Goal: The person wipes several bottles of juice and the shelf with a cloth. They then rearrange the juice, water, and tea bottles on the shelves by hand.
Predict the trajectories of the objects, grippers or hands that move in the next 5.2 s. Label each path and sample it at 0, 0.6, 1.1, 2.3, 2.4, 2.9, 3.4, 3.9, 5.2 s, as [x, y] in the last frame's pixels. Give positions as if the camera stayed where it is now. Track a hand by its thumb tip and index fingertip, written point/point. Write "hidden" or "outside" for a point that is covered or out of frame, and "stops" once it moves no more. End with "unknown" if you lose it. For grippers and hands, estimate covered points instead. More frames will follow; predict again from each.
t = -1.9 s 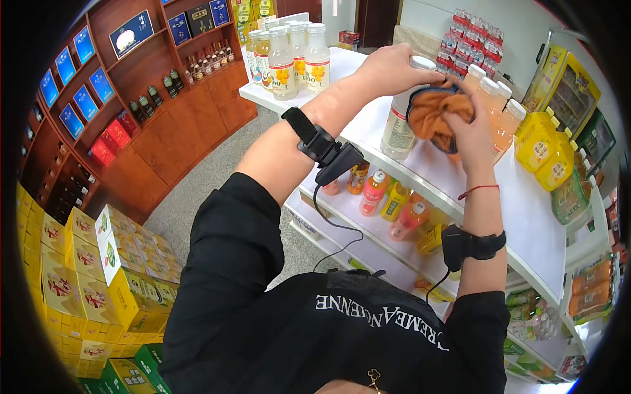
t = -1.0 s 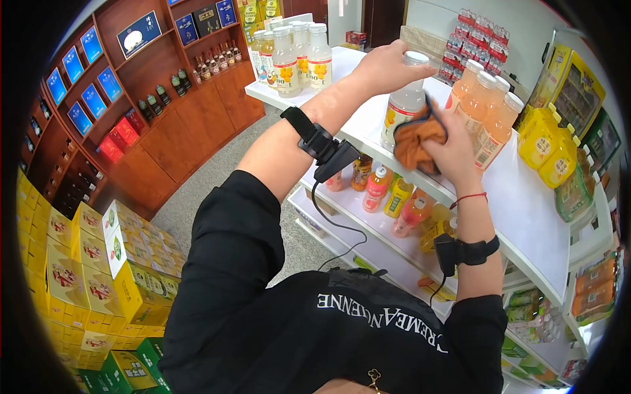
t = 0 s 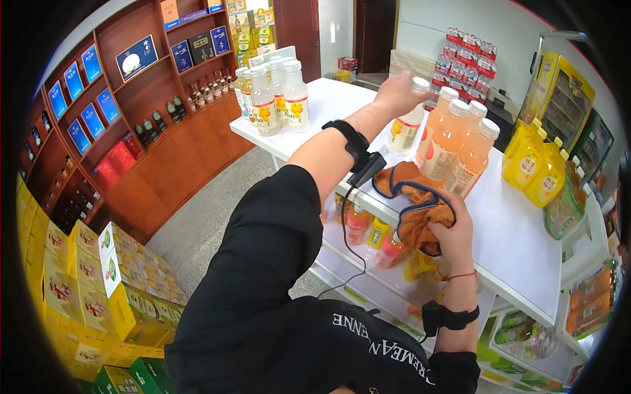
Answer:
orange cloth with dark blue trim: [418, 205] [416, 201] [417, 202] [376, 192] [380, 194] [379, 171] [387, 146] [393, 155] [389, 163]
pale lemon juice bottle with white cap: [296, 98] [295, 100] [308, 109] [350, 151] [349, 151] [347, 149] [341, 162] [343, 160] [364, 168]
left hand: [430, 94]/[409, 79] [306, 60]/[295, 48] [325, 76]/[310, 63] [392, 110]/[369, 94] [392, 111]/[364, 94] [389, 108]/[374, 92] [394, 111]/[374, 91] [393, 112]/[366, 94] [402, 116]/[367, 95]
right hand: [432, 223]/[439, 192] [433, 221]/[438, 192] [435, 217]/[439, 189] [390, 183]/[393, 147] [388, 193]/[388, 160] [390, 172]/[398, 134] [395, 147]/[412, 107] [400, 158]/[415, 124] [392, 168]/[402, 135]

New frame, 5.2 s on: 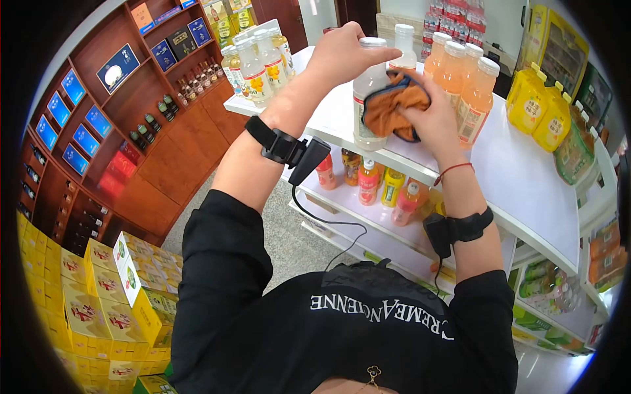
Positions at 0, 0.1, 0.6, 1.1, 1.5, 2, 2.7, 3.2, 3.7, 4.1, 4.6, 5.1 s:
orange cloth with dark blue trim: [393, 108] [393, 93] [405, 146] [403, 137] [402, 135] [401, 137] [402, 140] [367, 98] [372, 80] [373, 128] [367, 128] [357, 85]
pale lemon juice bottle with white cap: [370, 98] [371, 102] [368, 73] [370, 58] [372, 58] [361, 31] stops
pale lemon juice bottle with white cap: [254, 75] [254, 75] [254, 75] [254, 75] [254, 75] [255, 73] [277, 65] [355, 93] [354, 96] [353, 89] [354, 88] [349, 98]
left hand: [398, 58]/[359, 44] [401, 58]/[361, 39] [381, 32]/[359, 26] [383, 28]/[357, 22] [387, 31]/[369, 24] [250, 27]/[234, 20] [275, 34]/[255, 30] [365, 50]/[346, 41] [365, 48]/[352, 35] [362, 48]/[356, 34] [371, 49]/[345, 38] [364, 41]/[351, 39]
right hand: [397, 113]/[402, 78] [401, 94]/[412, 57] [412, 152]/[411, 118] [417, 156]/[418, 122] [417, 155]/[417, 121] [416, 156]/[416, 122] [417, 156]/[417, 121] [375, 101]/[388, 61] [375, 80]/[389, 45] [376, 125]/[378, 92] [373, 126]/[377, 91] [367, 85]/[376, 46]

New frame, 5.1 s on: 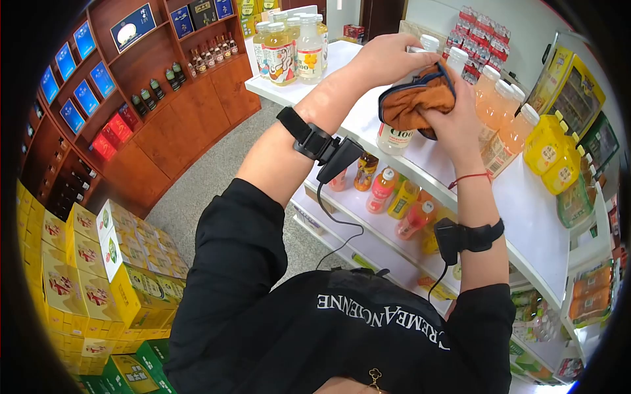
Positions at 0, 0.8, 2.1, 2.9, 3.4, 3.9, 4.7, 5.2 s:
orange cloth with dark blue trim: [415, 101] [407, 140] [407, 159] [432, 163] [427, 159] [429, 154] [431, 156] [398, 102]
pale lemon juice bottle with white cap: [399, 110] [402, 103] [403, 109] [413, 82] [419, 84] stops
pale lemon juice bottle with white cap: [309, 51] [309, 51] [309, 51] [309, 51] [309, 51] [310, 52] [350, 78] [378, 98]
left hand: [435, 61]/[416, 52] [428, 58]/[419, 51] [434, 71]/[412, 56] [434, 54]/[407, 40] [432, 65]/[418, 51] [316, 23]/[299, 18] [359, 34]/[342, 27] [409, 57]/[387, 42]
right hand: [425, 105]/[443, 69] [416, 138]/[421, 106] [414, 158]/[418, 120] [443, 181]/[449, 146] [437, 184]/[442, 152] [439, 172]/[446, 142] [443, 176]/[448, 141] [406, 108]/[425, 67]

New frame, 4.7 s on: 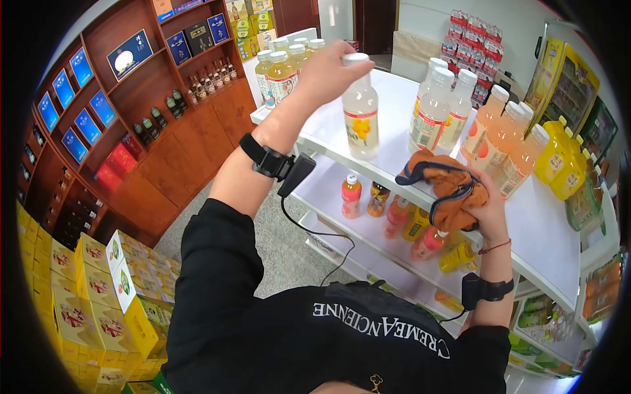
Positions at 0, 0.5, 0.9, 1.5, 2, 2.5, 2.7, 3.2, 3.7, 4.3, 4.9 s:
orange cloth with dark blue trim: [448, 188] [415, 139] [420, 151] [410, 169] [406, 180] [420, 171] [428, 171] stops
pale lemon juice bottle with white cap: [361, 110] [395, 135] [398, 135] [393, 134] stops
left hand: [371, 66]/[351, 58] [426, 91]/[400, 74] [426, 88]/[409, 78] [422, 88]/[395, 67] [423, 92]/[386, 71] [427, 93]/[387, 70] [425, 96]/[388, 70] [420, 103]/[391, 75] [414, 105]/[395, 78] [416, 106]/[389, 76] [416, 104]/[391, 72]
right hand: [460, 207]/[463, 172] [424, 145]/[442, 102] [429, 152]/[438, 119] [421, 168]/[422, 132] [418, 182]/[414, 147] [430, 190]/[426, 153] [451, 188]/[452, 151] unknown

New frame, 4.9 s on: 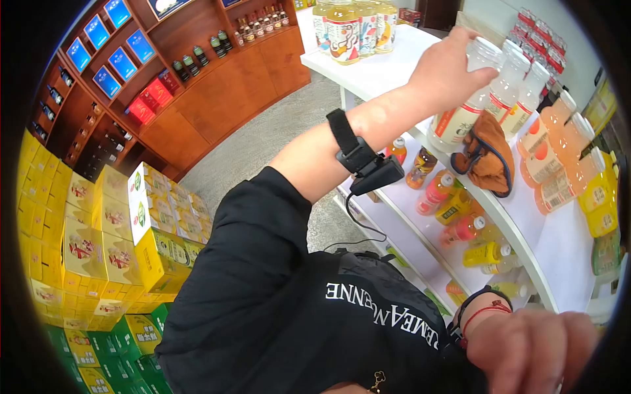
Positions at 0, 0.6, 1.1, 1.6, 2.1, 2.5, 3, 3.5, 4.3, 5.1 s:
orange cloth with dark blue trim: [486, 155] [486, 155] [486, 155] [486, 155] [486, 155] [486, 155] [486, 155] [486, 155] [488, 148] [483, 128]
pale lemon juice bottle with white cap: [462, 100] [462, 104] [466, 98] [463, 97] [461, 100] [465, 103] [458, 115] [461, 113] [464, 99] [460, 88]
left hand: [493, 78]/[470, 37] [493, 74]/[475, 39] [494, 78]/[471, 39] [493, 81]/[472, 41] [488, 80]/[475, 40] [484, 77]/[471, 38] [483, 77]/[471, 37] [485, 77]/[475, 38] [491, 59]/[473, 44] [483, 51]/[462, 40]

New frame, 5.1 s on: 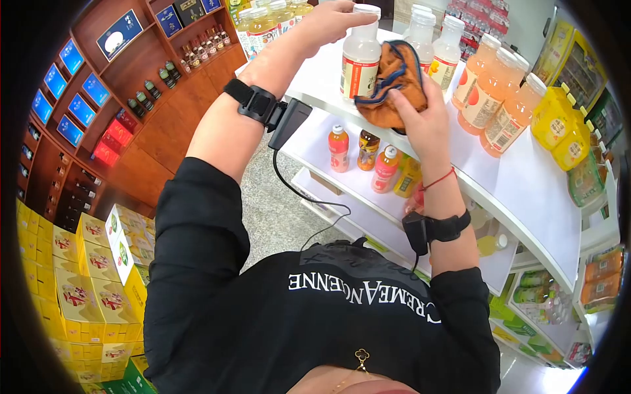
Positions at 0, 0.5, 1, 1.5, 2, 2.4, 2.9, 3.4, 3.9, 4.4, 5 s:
orange cloth with dark blue trim: [392, 87] [394, 126] [405, 125] [401, 121] [402, 121] [407, 120] [422, 131] [530, 202] stops
pale lemon juice bottle with white cap: [360, 58] [356, 44] [375, 44] [365, 47] [365, 47] [365, 47] [365, 47] [365, 47] hidden hidden hidden
left hand: [375, 19]/[360, 17] [366, 4]/[337, 7] [391, 13]/[363, 6] [342, 67]/[331, 48] [303, 104]/[304, 84] stops
right hand: [393, 94]/[411, 71] [399, 135]/[404, 109] [419, 140]/[426, 115] [418, 139]/[423, 114] [418, 134]/[423, 113] [419, 122]/[428, 109] [448, 153]/[445, 147] [546, 223]/[543, 216] [547, 223]/[547, 217] stops

